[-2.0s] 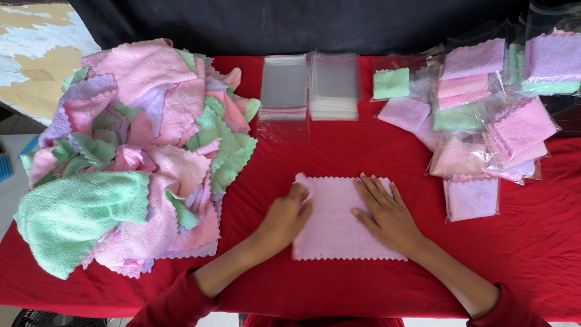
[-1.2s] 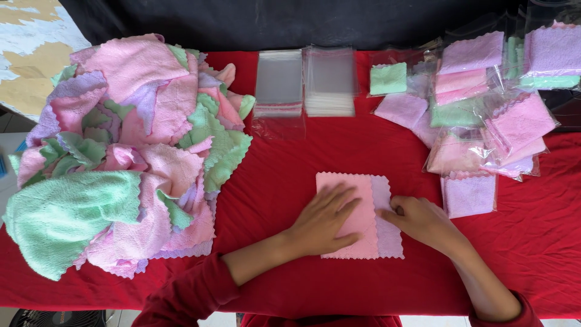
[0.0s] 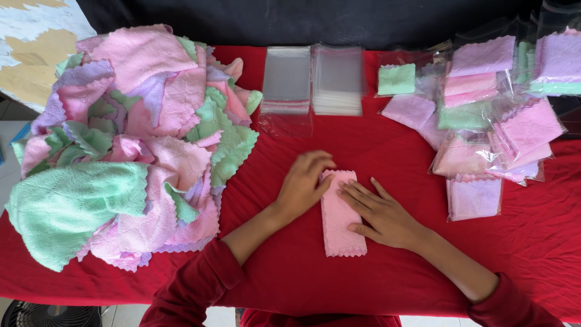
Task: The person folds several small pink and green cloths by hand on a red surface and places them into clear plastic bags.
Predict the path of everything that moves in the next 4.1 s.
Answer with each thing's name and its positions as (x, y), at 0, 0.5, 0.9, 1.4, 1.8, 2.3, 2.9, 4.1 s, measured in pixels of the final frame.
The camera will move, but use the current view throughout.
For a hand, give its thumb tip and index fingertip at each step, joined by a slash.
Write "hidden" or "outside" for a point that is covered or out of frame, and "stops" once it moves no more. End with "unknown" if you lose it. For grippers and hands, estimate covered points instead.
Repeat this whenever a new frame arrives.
pink and lilac cloth: (343, 213) (342, 215) (337, 214) (342, 194) (338, 191) stops
clear plastic bag: hidden hidden hidden hidden hidden hidden (335, 85) (322, 185)
left hand: (333, 177)/(335, 165) (337, 207)/(353, 179) (344, 236)/(365, 209) (316, 170)/(337, 179) (324, 186)/(313, 161) (343, 213)/(348, 188) (344, 215)/(354, 187) (305, 162)/(313, 152)
right hand: (346, 229)/(338, 194) (366, 238)/(344, 230) (352, 254)/(337, 241) (357, 179)/(348, 190) (348, 176)/(346, 170) (349, 115)/(351, 114) (342, 98)/(341, 95) (311, 237)/(311, 213)

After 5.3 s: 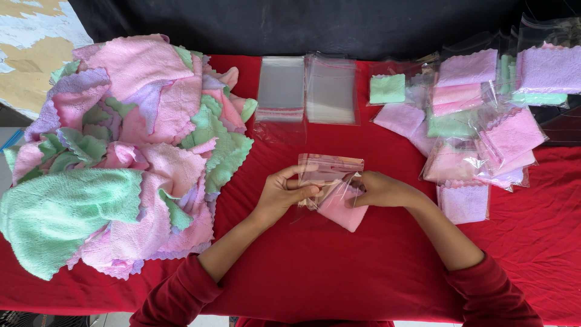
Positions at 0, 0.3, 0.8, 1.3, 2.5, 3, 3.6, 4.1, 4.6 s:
pink and lilac cloth: (344, 205) (396, 129) (352, 178) (351, 195) (343, 202) (352, 167) (338, 167) (330, 153) (339, 168)
clear plastic bag: (327, 186) (328, 191) (324, 202) (316, 209) (332, 203) (330, 166) (350, 167) (341, 143) (334, 158)
left hand: (317, 190)/(316, 167) (319, 194)/(317, 169) (322, 197)/(323, 172) (325, 199)/(328, 174) (343, 194)/(350, 166) (333, 175)/(331, 138) (336, 173)/(333, 143) (329, 165)/(318, 141) (318, 161)/(317, 156)
right hand: (343, 208)/(336, 191) (402, 139)/(416, 123) (361, 181)/(362, 155) (347, 182)/(340, 178) (350, 191)/(346, 175) (371, 164)/(374, 149) (361, 169)/(362, 160) (375, 162)/(381, 127) (354, 170)/(380, 127)

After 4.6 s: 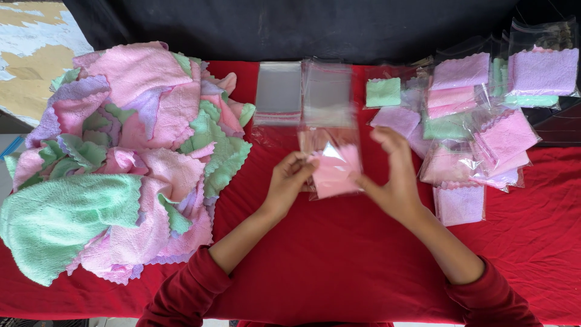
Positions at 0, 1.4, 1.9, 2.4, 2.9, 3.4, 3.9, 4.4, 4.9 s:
pink and lilac cloth: (336, 172) (399, 115) stops
green and lilac cloth: (64, 218) (64, 218) (55, 213) (264, 178) (327, 173) (314, 188) (317, 213) (315, 213) (327, 213)
clear plastic bag: (331, 162) (399, 108) stops
left hand: (315, 165)/(314, 160) (240, 132)/(227, 130) (149, 181)/(108, 194) (293, 134)/(291, 130) (271, 154)/(259, 141) (260, 211)/(266, 203) (293, 207)/(284, 188) (286, 195)/(269, 167) (297, 195)/(286, 191)
right hand: (350, 173)/(374, 131) (332, 208)/(322, 192) (332, 209)/(323, 190) (331, 210)/(323, 193) (335, 219)/(327, 205) (355, 222)/(359, 217) (349, 214)/(344, 199) (342, 204)/(353, 176) (363, 196)/(370, 176)

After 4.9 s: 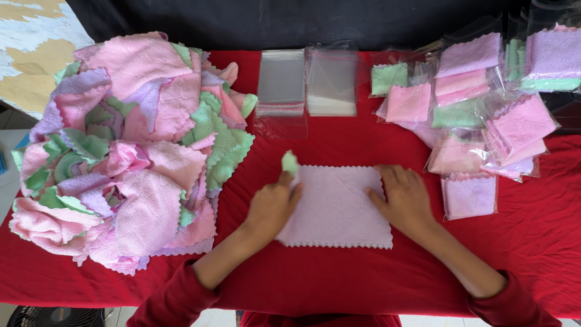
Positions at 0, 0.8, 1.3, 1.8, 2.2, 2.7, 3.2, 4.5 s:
green and lilac cloth: (332, 206) (348, 206) (333, 206) (324, 204) (323, 204) (321, 206) (321, 196) (320, 184)
left hand: (301, 189)/(291, 184) (367, 200)/(367, 196) (326, 190)/(327, 170) (312, 169)/(306, 171) (307, 168)/(302, 164) (334, 205)/(342, 183) (309, 201)/(322, 198) (304, 171)/(306, 171)
right hand: (369, 189)/(376, 168) (377, 204)/(385, 215) (342, 199)/(348, 202) (324, 234)/(317, 215) (337, 248)/(322, 230) (349, 235)/(328, 223) (344, 213)/(334, 206) (333, 167)/(333, 167)

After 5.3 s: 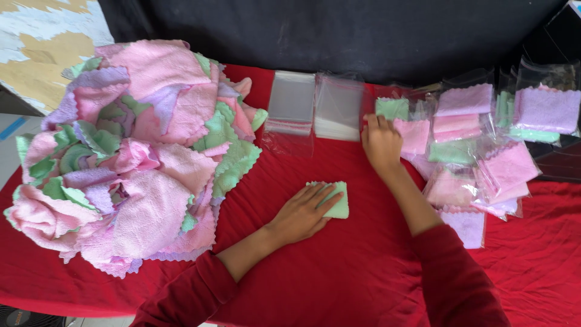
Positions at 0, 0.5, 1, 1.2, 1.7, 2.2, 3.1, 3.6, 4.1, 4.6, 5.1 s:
green and lilac cloth: (330, 200) (334, 209) (330, 209) (330, 209) (333, 216) (334, 216) (334, 216) (334, 223) (403, 173) (366, 199) (368, 201)
clear plastic bag: (339, 106) (337, 104) (312, 195) (310, 189) (318, 195) (332, 198) (324, 199) (325, 205) (332, 215) (333, 232) (331, 240)
left hand: (329, 215)/(343, 194) (340, 232)/(350, 201) (304, 175)/(310, 166) (302, 172)/(309, 159) (314, 185)/(319, 168) (323, 192)/(324, 169) (313, 183)/(331, 183) (321, 193)/(333, 193) (332, 211)/(344, 204) (340, 233)/(352, 220) (340, 222)/(352, 219)
right hand: (367, 128)/(367, 121) (356, 116)/(355, 113) (316, 233)/(311, 217) (347, 192)/(347, 178) (337, 216)/(340, 204) (327, 228)/(334, 202) (349, 198)/(343, 183) (336, 219)/(344, 217) (412, 174)/(419, 161) (371, 202)/(376, 198) (378, 204)/(384, 201)

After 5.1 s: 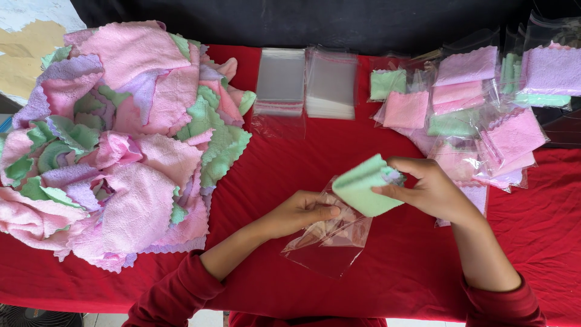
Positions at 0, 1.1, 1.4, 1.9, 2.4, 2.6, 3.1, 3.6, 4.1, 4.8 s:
green and lilac cloth: (369, 186) (355, 197) (351, 195) (347, 197) (360, 153) (345, 161) (339, 166) (327, 162) (325, 169) (328, 167)
clear plastic bag: (330, 232) (322, 226) (317, 225) (313, 227) (312, 137) (303, 138) (305, 141) (298, 146) (320, 163) (336, 169)
left hand: (339, 211)/(352, 207) (335, 196)/(346, 188) (335, 198)/(345, 189) (334, 199)/(346, 188) (319, 190)/(327, 163) (323, 176)/(330, 166) (332, 182)/(330, 168) (325, 177)/(325, 167) (332, 189)/(328, 168) (306, 164)/(312, 152)
right hand: (380, 189)/(385, 185) (343, 198)/(360, 176) (341, 200)/(358, 178) (351, 198)/(348, 187) (369, 154)/(368, 143) (351, 162)/(354, 154) (342, 170)/(348, 167) (344, 176)/(345, 173) (342, 184)/(344, 183) (343, 180)/(344, 179)

